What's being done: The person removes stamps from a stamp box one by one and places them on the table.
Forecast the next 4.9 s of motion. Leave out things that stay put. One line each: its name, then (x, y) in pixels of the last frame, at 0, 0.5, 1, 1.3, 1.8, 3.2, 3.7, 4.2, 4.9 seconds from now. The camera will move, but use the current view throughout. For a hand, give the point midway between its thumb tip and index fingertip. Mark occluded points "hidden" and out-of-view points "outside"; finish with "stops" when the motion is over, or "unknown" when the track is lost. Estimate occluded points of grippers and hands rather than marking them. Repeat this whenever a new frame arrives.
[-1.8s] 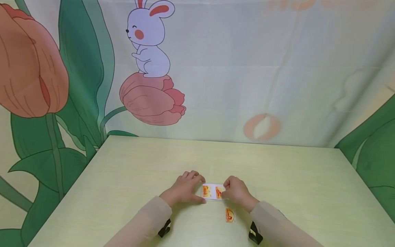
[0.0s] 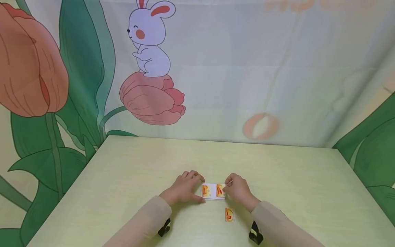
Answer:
orange and yellow stamp: (220, 190) (221, 190) (222, 189) (224, 188) (227, 189) (243, 206) (243, 212) (244, 215) (243, 215)
right hand: (217, 180) (218, 179) (219, 179) (220, 178) (223, 179) (236, 193) (236, 197) (237, 201) (237, 202)

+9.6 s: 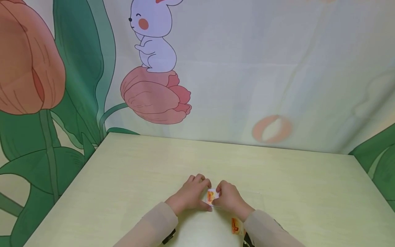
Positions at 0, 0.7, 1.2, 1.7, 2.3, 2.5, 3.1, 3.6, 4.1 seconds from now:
orange and yellow stamp: (212, 197) (212, 197) (212, 196) (213, 194) (218, 193) (221, 193) (237, 194) (250, 199) (260, 206)
right hand: (209, 190) (209, 188) (210, 185) (212, 182) (216, 181) (219, 181) (233, 182) (245, 186) (253, 194)

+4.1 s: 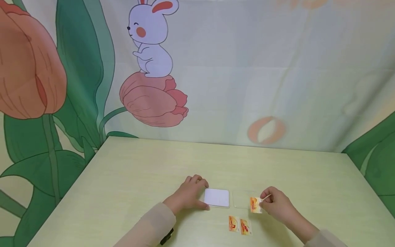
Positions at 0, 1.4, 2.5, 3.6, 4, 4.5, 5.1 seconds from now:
orange and yellow stamp: (256, 204) (261, 226) stops
right hand: (249, 193) (254, 211) (253, 214) (244, 194) (241, 188) (239, 189) (238, 191)

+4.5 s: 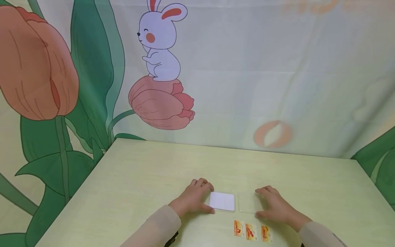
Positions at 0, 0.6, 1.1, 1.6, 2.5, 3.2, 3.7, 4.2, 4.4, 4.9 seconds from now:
clear plastic box lid: (252, 203) (252, 203) (251, 204) (248, 205) (234, 202) (224, 200) (222, 201) stops
right hand: (244, 194) (244, 195) (243, 197) (241, 196) (229, 193) (220, 191) (218, 193) stops

